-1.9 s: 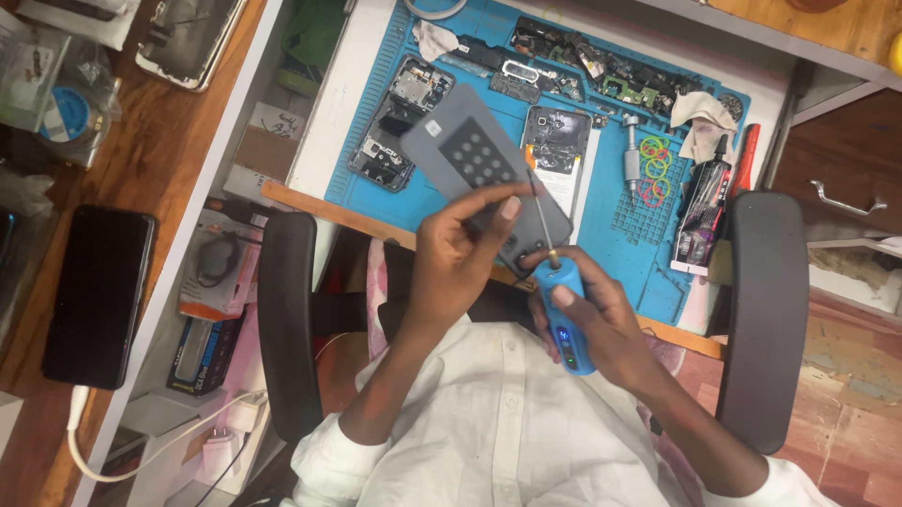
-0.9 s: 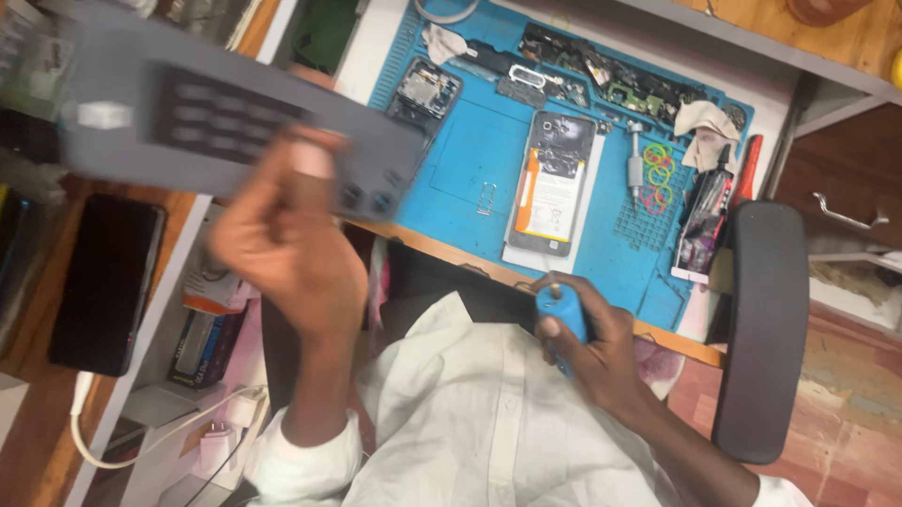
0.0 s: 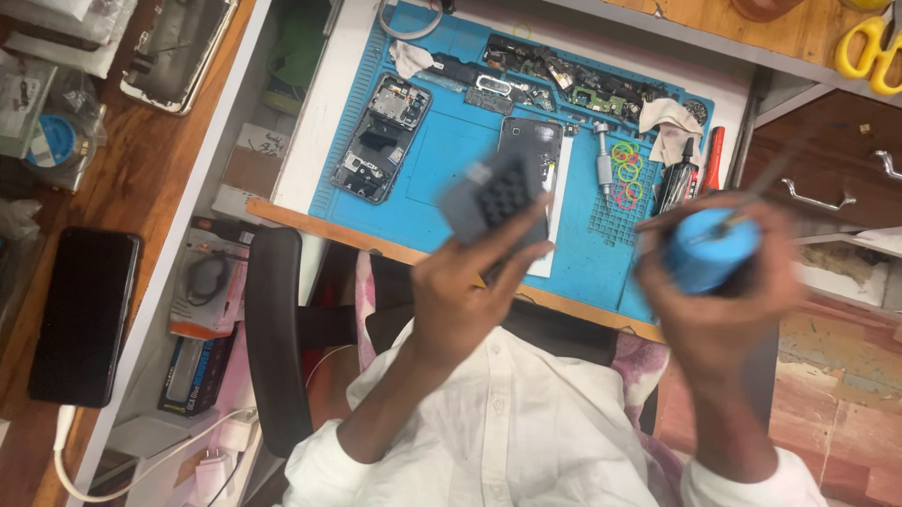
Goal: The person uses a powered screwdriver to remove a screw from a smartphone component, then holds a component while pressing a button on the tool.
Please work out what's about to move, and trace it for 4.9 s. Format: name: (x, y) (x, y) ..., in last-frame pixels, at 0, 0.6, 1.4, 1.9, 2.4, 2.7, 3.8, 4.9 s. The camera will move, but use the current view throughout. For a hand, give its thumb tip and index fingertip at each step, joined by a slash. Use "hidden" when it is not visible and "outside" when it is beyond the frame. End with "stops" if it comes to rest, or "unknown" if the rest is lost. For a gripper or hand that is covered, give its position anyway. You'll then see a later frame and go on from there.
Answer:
gray phone back cover: (496, 200) (432, 190) (409, 189) (410, 182) (411, 187) (410, 189) (403, 203) (403, 199)
blue powered screwdriver: (709, 253) (771, 218) (573, 287) (558, 275) stops
left hand: (546, 257)/(541, 196) (442, 202)/(420, 141) (490, 223)/(474, 173) (492, 215)/(481, 180) (494, 217)/(479, 181) (495, 217)/(480, 181) (490, 214)/(468, 181) (473, 200)/(465, 176)
right hand: (651, 247)/(702, 225) (742, 204)/(761, 177) (557, 306)/(544, 242) (541, 287)/(530, 251) (539, 286)/(526, 255) (541, 290)/(527, 261) (538, 291)/(526, 257) (539, 288)/(534, 251)

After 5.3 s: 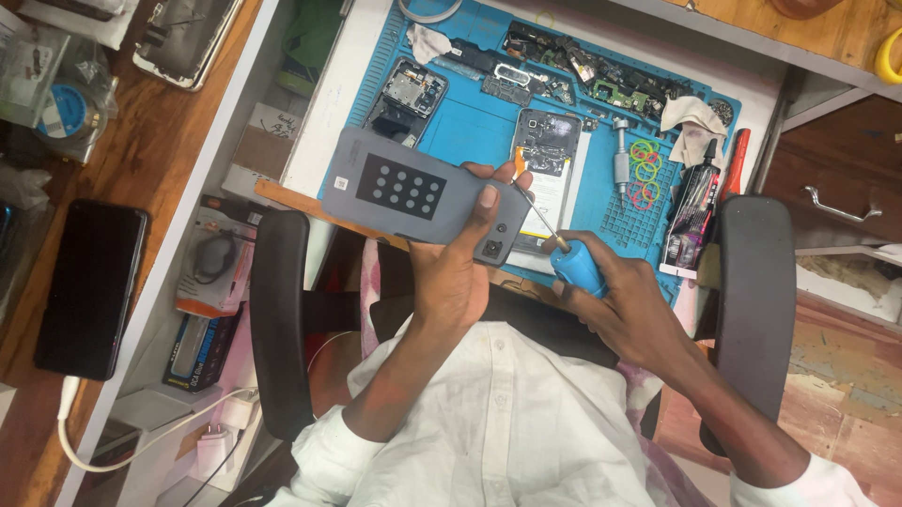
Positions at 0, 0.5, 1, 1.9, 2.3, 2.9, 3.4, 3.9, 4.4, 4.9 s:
gray phone back cover: (423, 196) (428, 200) (427, 205) (426, 207) (426, 207) (420, 208) (427, 230) (446, 245) (449, 254) (458, 257)
blue powered screwdriver: (578, 273) (578, 273) (577, 273) (579, 275) (578, 276) (599, 281) (579, 289) stops
left hand: (492, 196)/(484, 169) (493, 200)/(488, 172) (494, 201)/(486, 173) (487, 200)/(480, 175) (487, 203)/(482, 177) (474, 194)/(474, 158) (528, 217)/(484, 169) (542, 228)/(498, 186) (549, 231)/(499, 192) (557, 229)/(511, 197)
right hand: (556, 287)/(551, 248) (557, 286)/(551, 249) (558, 287)/(551, 248) (557, 289)/(554, 248) (557, 290)/(555, 249) (573, 286)/(565, 235) (556, 295)/(543, 244) (555, 291)/(550, 245) stops

